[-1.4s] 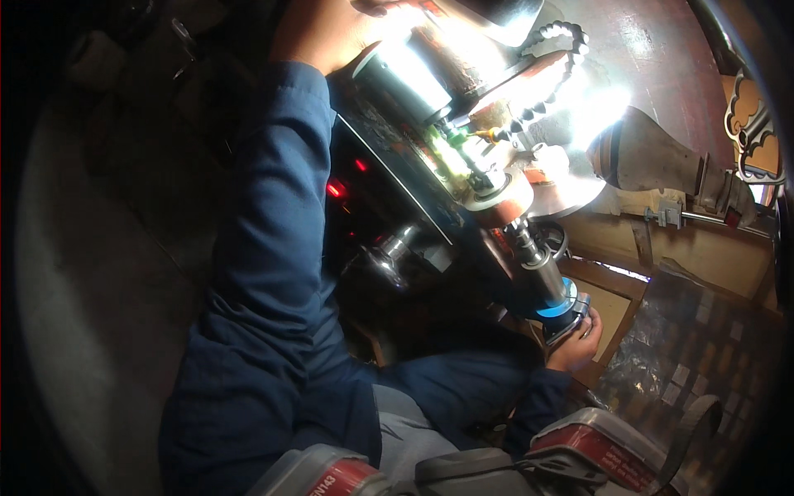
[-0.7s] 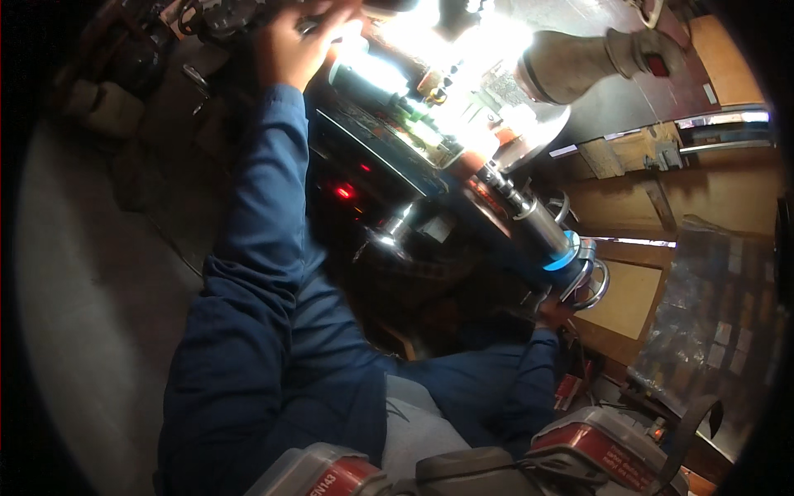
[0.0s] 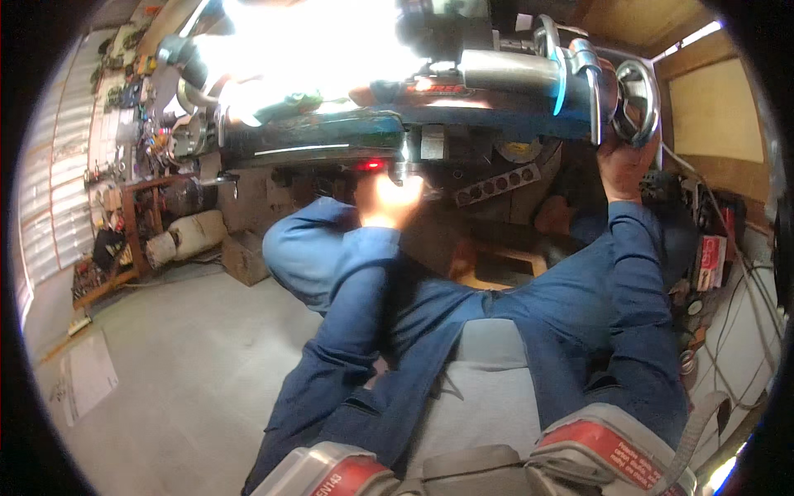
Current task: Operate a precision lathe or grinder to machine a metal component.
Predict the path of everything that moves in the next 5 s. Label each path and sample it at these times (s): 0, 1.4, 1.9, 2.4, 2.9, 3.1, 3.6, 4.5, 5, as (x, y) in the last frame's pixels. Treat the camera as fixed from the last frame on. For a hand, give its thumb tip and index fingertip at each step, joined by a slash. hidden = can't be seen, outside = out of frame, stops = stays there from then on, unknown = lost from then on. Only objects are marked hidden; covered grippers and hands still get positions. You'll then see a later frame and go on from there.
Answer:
chrome spoked handwheel: (634, 104) (641, 100) (639, 102) (655, 105) (667, 105) (668, 107) (655, 104) (627, 96) (642, 96)
left hand: (420, 175)/(403, 175) (401, 186)/(400, 179) (240, 162)/(240, 161) (236, 90)/(229, 88) (247, 81)/(236, 82) (245, 81)/(234, 83) (240, 83)/(232, 86) (243, 91)/(237, 93) (240, 93)/(233, 95)
right hand: (605, 121)/(625, 98) (635, 106)/(668, 99) (647, 91)/(655, 65) (636, 56)/(641, 70) (618, 58)/(616, 72) (635, 43)/(638, 63) (660, 72)/(663, 64) (582, 51)/(589, 42) (593, 65)/(613, 59)

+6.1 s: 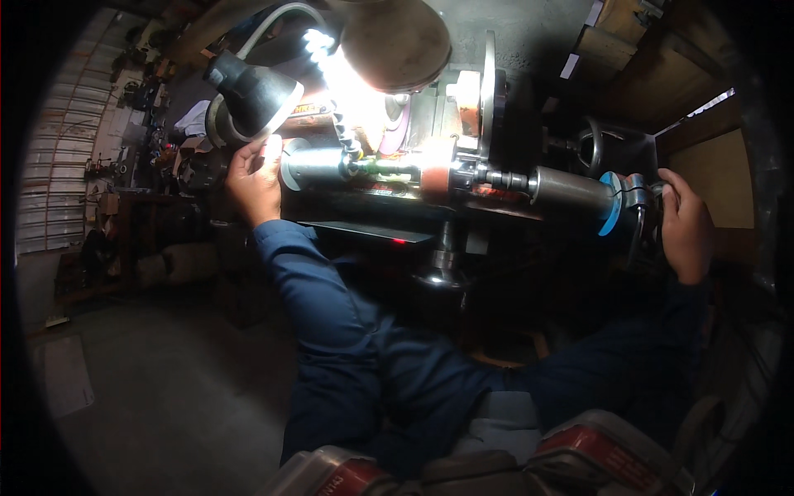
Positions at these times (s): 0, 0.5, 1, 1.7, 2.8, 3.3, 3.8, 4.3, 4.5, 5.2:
chrome spoked handwheel: (661, 217) (664, 217) (664, 220) (664, 220) (654, 221) (664, 218) (663, 220) (666, 205) (671, 215) (680, 209)
left hand: (275, 142)/(265, 140) (283, 135)/(275, 137) (281, 138)/(271, 138) (273, 138)/(264, 137) (262, 143)/(252, 137) (274, 143)/(264, 137) (284, 139)/(273, 139) (286, 137)/(273, 136) (289, 133)/(277, 132) (282, 136)/(272, 132)
right hand: (671, 184)/(667, 169) (633, 164)/(636, 184) (678, 191)/(676, 177) (638, 223)/(644, 207) (620, 241)/(644, 224) (683, 212)/(683, 183) (645, 174)/(646, 189) (670, 167)/(667, 158) (682, 196)/(687, 179) (663, 222)/(674, 203)

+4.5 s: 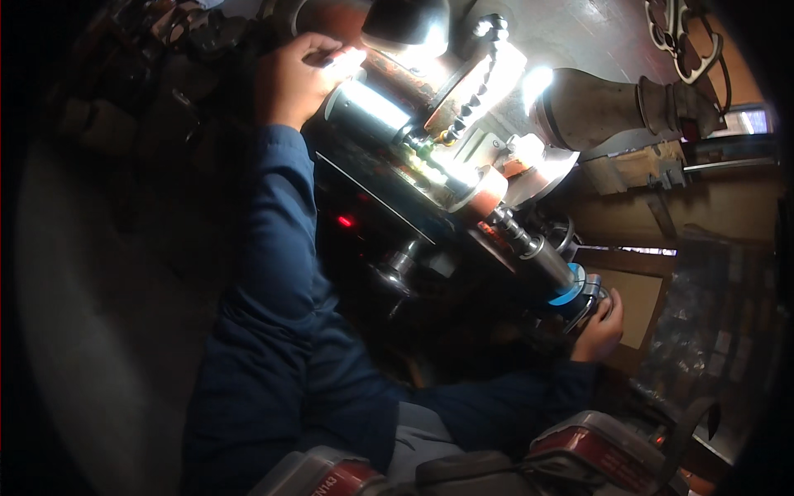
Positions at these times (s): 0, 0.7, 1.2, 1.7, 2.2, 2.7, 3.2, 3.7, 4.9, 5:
left hand: (349, 59)/(335, 48) (338, 56)/(330, 44) (345, 56)/(330, 48) (337, 52)/(319, 47) (340, 53)/(323, 47) (343, 57)/(331, 46) (353, 57)/(336, 45) (340, 60)/(331, 47) (311, 52)/(306, 38) (308, 52)/(302, 40)
right hand: (607, 300)/(615, 291) (575, 311)/(587, 302) (575, 303)/(597, 296) (553, 319)/(570, 312) (606, 305)/(613, 293) (599, 279)/(587, 279) (585, 266)/(578, 276) (610, 291)/(606, 285) (557, 290)/(567, 285) (569, 287)/(578, 283)

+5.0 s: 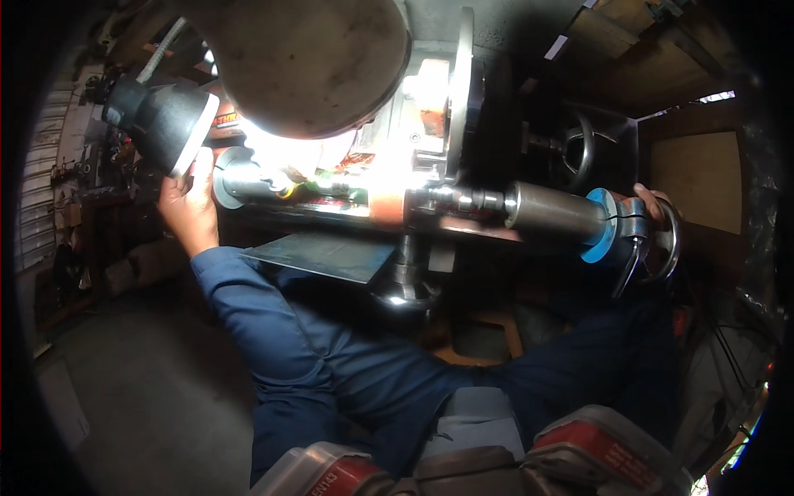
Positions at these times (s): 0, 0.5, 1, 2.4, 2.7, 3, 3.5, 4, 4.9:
chrome spoked handwheel: (658, 242) (656, 238) (648, 234) (656, 244) (651, 234) (642, 232) (659, 228) stops
left hand: (202, 158)/(193, 151) (206, 148)/(201, 145) (195, 150)/(188, 148) (200, 153)/(195, 151) (206, 150)/(201, 150) (206, 149)/(197, 148) (225, 139)/(214, 139) (222, 139)/(210, 143) (219, 141)/(207, 142)
right hand: (625, 210)/(634, 201) (619, 222)/(637, 207) (628, 263)/(647, 248) (674, 239)/(678, 207) (670, 202)/(662, 186) (648, 175)/(643, 185) (633, 170)/(638, 193) (673, 190)/(665, 184) (668, 252)/(685, 231)

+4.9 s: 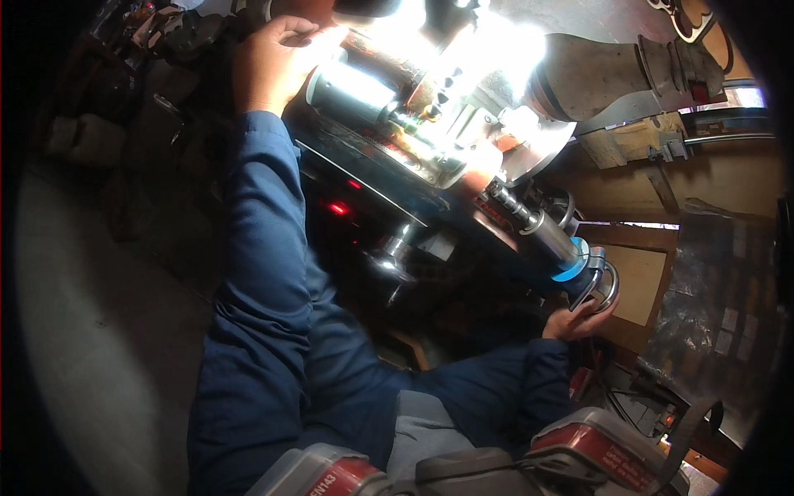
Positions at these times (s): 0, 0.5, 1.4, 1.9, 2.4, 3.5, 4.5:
right hand: (599, 301)/(614, 292) (600, 301)/(613, 298) (615, 282)/(612, 284) (601, 298)/(604, 294) (571, 293)/(597, 298) (615, 264)/(610, 268) (619, 278)/(623, 268)

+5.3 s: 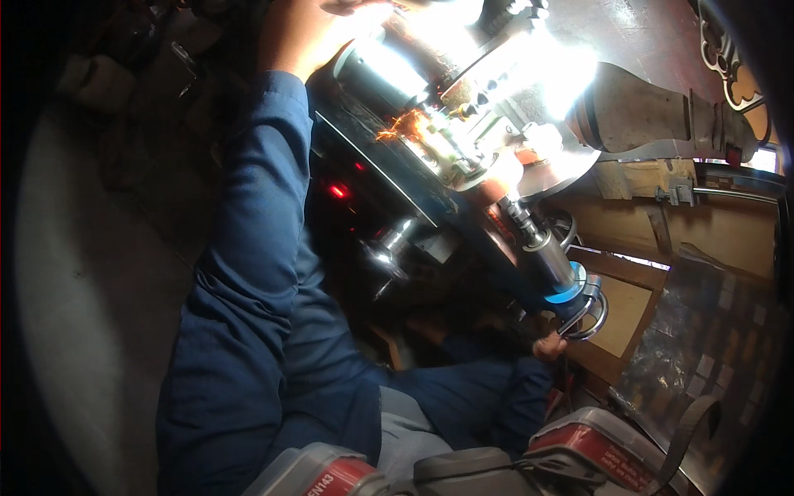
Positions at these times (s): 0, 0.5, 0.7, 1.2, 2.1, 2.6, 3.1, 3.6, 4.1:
chrome spoked handwheel: (584, 314) (583, 312) (583, 309) (577, 306) (574, 303) (574, 307) (592, 314) (585, 312) (568, 309)
left hand: (362, 5)/(365, 8) (363, 4)/(362, 8) (355, 10)/(351, 6) (348, 9)/(331, 0) (328, 5)/outside (337, 1)/outside stops
right hand: (559, 324)/(571, 322) (589, 305)/(598, 303) (587, 301)/(597, 299) (573, 307)/(586, 308) (568, 314)/(554, 303) (562, 298)/(581, 295) (570, 267)/(596, 282) (574, 296)/(602, 309) (550, 315)/(576, 313)

